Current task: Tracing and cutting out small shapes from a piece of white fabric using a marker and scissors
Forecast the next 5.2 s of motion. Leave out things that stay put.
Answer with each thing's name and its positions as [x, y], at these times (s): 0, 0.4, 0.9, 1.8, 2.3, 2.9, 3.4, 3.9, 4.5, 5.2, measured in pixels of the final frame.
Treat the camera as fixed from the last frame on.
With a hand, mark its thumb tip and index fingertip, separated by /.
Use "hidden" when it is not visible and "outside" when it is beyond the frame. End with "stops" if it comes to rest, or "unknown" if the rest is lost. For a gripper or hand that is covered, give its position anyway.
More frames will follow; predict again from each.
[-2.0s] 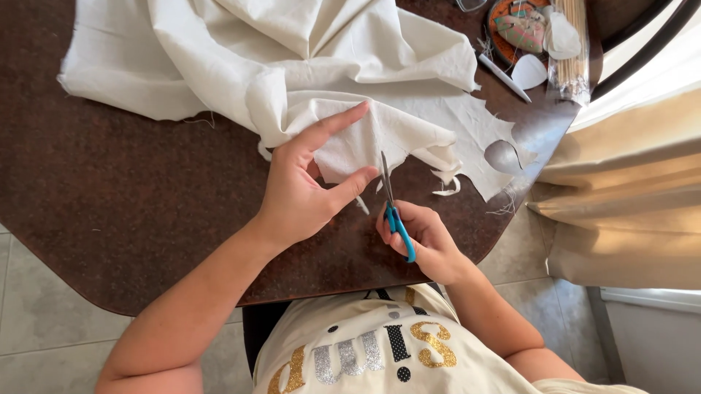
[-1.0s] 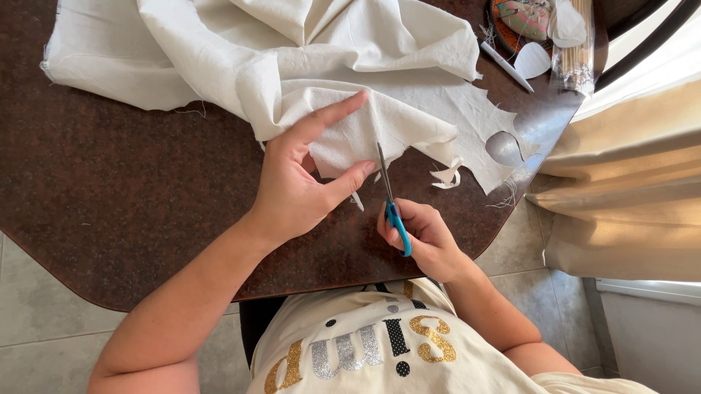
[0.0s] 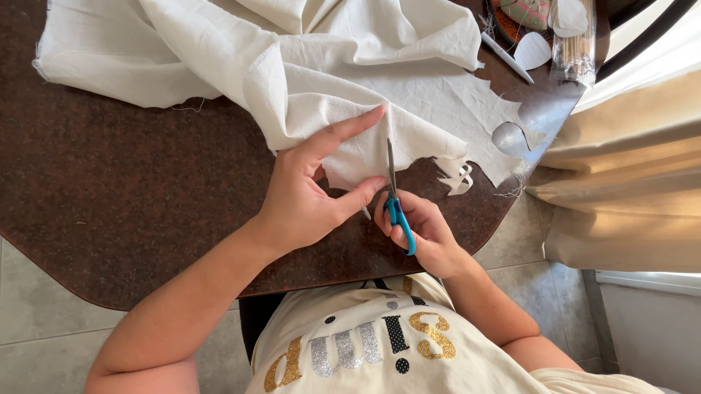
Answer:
blue-handled scissors: [394, 199] [395, 198] [394, 198] [395, 196] [396, 197] [395, 197] [394, 198] [399, 201] [400, 195] [413, 193]
large white fabric sheet: [309, 66] [310, 66] [313, 67] [315, 67] [318, 68] [317, 70] [313, 72] [313, 74] [306, 78] [307, 81]
left hand: [382, 181]/[378, 114] [381, 177]/[374, 109] [384, 178]/[381, 121] [382, 171]/[376, 123] [384, 179]/[384, 128] [384, 175]/[378, 127] [381, 174]/[377, 120] [380, 180]/[382, 120] [384, 182]/[381, 127] [379, 193]/[388, 139]
right hand: [394, 231]/[392, 231] [392, 227]/[392, 235] [393, 228]/[394, 233] [395, 228]/[392, 234] [397, 230]/[400, 232] [394, 230]/[396, 233] [393, 231]/[393, 238] [400, 235]/[403, 240] [408, 230]/[396, 228] [430, 222]/[435, 219]

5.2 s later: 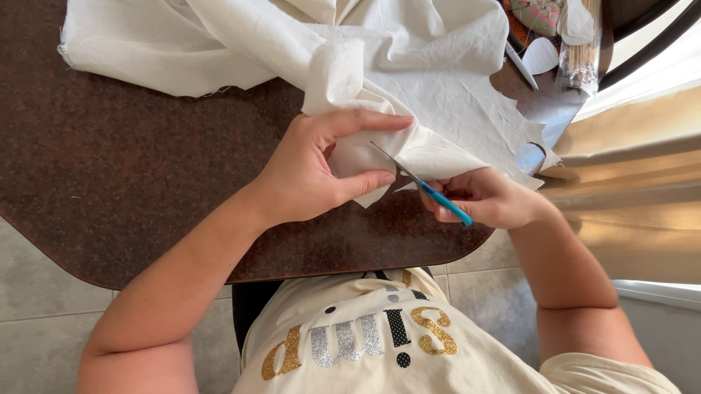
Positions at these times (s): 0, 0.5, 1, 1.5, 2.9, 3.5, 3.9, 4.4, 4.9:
blue-handled scissors: [421, 184] [416, 178] [412, 176] [420, 173] [412, 174] [430, 127] [381, 51] [341, 114] [354, 113]
large white fabric sheet: [331, 58] [328, 60] [327, 62] [316, 48] [318, 61] outside stops
small white fabric petal cutout: hidden hidden hidden hidden [355, 199] [374, 127] [323, 45] [243, 56] [274, 67]
left hand: [392, 179]/[406, 124] [391, 182]/[410, 131] [391, 187]/[411, 133] [384, 159]/[395, 123] [374, 194]/[399, 153] [321, 93]/[319, 59] [336, 127]/[335, 102] [279, 39]/[265, 45] [285, 66]/[277, 85]
right hand: [437, 213]/[441, 211] [438, 209]/[448, 214] [432, 206]/[444, 210] [436, 202]/[446, 208] [431, 201]/[444, 195] [470, 150]/[469, 154] [415, 84]/[402, 115] [348, 148]/[354, 156] [363, 146]/[364, 142]

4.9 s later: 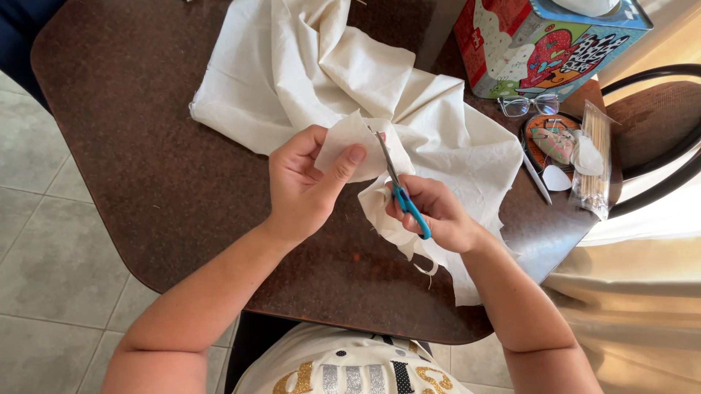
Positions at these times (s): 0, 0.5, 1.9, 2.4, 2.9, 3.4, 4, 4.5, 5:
blue-handled scissors: [398, 188] [400, 193] [405, 195] [406, 198] [407, 199] [406, 198] [405, 200] stops
small white fabric petal cutout: [353, 147] [344, 144] [355, 162] [358, 178] [356, 179] [354, 176] [355, 183] [357, 191] [359, 197]
left hand: [361, 147]/[351, 158] [353, 137]/[342, 150] [370, 158]/[356, 126] [381, 187]/[371, 122] [379, 187]/[368, 121] [364, 170]/[355, 118] [368, 177]/[370, 109] [369, 183]/[376, 116] [372, 192]/[379, 123]
right hand: [400, 214]/[400, 212] [404, 223]/[411, 224] [413, 231]/[422, 227] [416, 230]/[427, 223] [417, 231]/[429, 223] [417, 229]/[429, 222] [415, 230]/[429, 223] stops

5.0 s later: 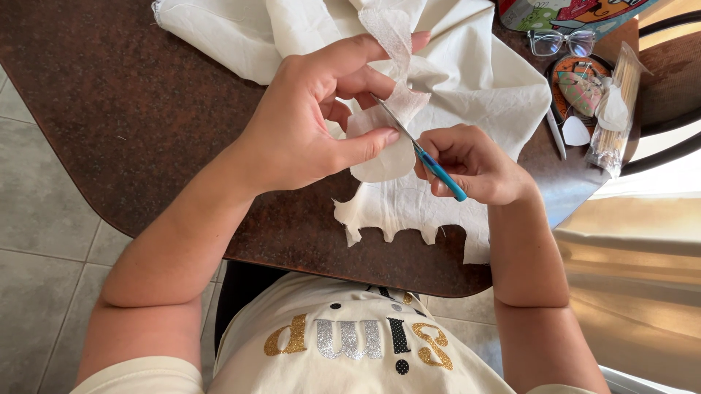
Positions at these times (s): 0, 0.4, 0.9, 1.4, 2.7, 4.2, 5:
blue-handled scissors: [419, 150] [419, 152] [417, 152] [415, 151] outside [444, 194] [445, 257]
large white fabric sheet: [429, 61] [429, 61] [429, 61] [429, 61] [429, 61] [433, 133] [444, 132]
small white fabric petal cutout: [380, 142] [382, 148] [384, 151] [385, 152] [669, 99] [625, 104] [625, 104]
left hand: [395, 137]/[419, 42] [394, 143]/[424, 52] [399, 147]/[429, 54] [402, 143]/[430, 51] [373, 57]/[369, 28] [238, 191]/[225, 182] [330, 215]/[345, 204]
right hand: [435, 189]/[446, 176] [433, 190]/[443, 178] [430, 189]/[442, 178] [425, 188]/[438, 179] outside [446, 217]/[453, 220] [439, 286]/[420, 263]

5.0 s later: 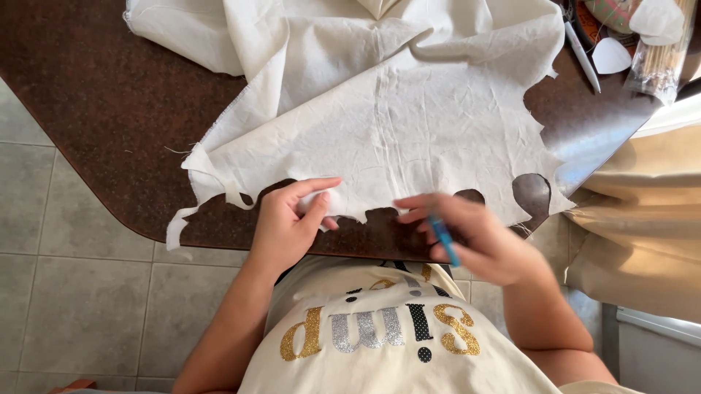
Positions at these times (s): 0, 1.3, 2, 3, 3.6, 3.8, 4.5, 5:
blue-handled scissors: [438, 228] [391, 105] [369, 108] [370, 105] [374, 99] [373, 98] [371, 102] [378, 98]
large white fabric sheet: [372, 98] outside outside outside outside outside outside outside
left hand: [323, 198]/[339, 185] [338, 29]/outside [354, 53]/outside [357, 56]/outside [358, 62]/outside [354, 56]/outside [345, 44]/outside [361, 66]/outside
right hand: [429, 259]/[415, 236] [378, 126]/[372, 155] [365, 128]/[357, 149] [364, 131]/[369, 153] [370, 127]/[379, 146] [368, 126]/[377, 149] [368, 132]/[376, 148] [377, 129]/[376, 146]

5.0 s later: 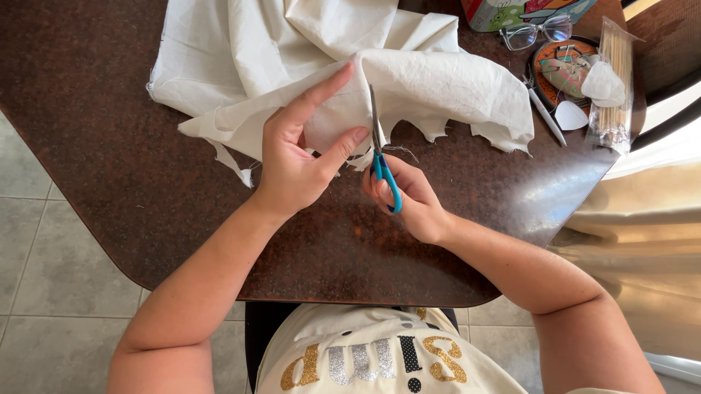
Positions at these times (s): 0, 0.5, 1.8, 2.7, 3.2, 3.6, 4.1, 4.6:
blue-handled scissors: [379, 155] [381, 151] [379, 153] [380, 158] [379, 159] [388, 164] [380, 170] [379, 173]
large white fabric sheet: [334, 68] [335, 69] [332, 72] [324, 85] [317, 86] [316, 95] stops
left hand: [365, 131]/[349, 71] [368, 136]/[355, 76] [350, 135]/[348, 70] [349, 163]/[364, 84] [345, 164]/[354, 76] [338, 148]/[343, 110] [351, 161]/[362, 119] [354, 169]/[367, 127]
right hand: [381, 182]/[378, 196] [383, 181]/[381, 193] [383, 181]/[387, 192] [393, 190]/[389, 194] [393, 191]/[396, 197] [401, 191]/[415, 194] [394, 197]/[401, 198] [391, 201]/[404, 199]

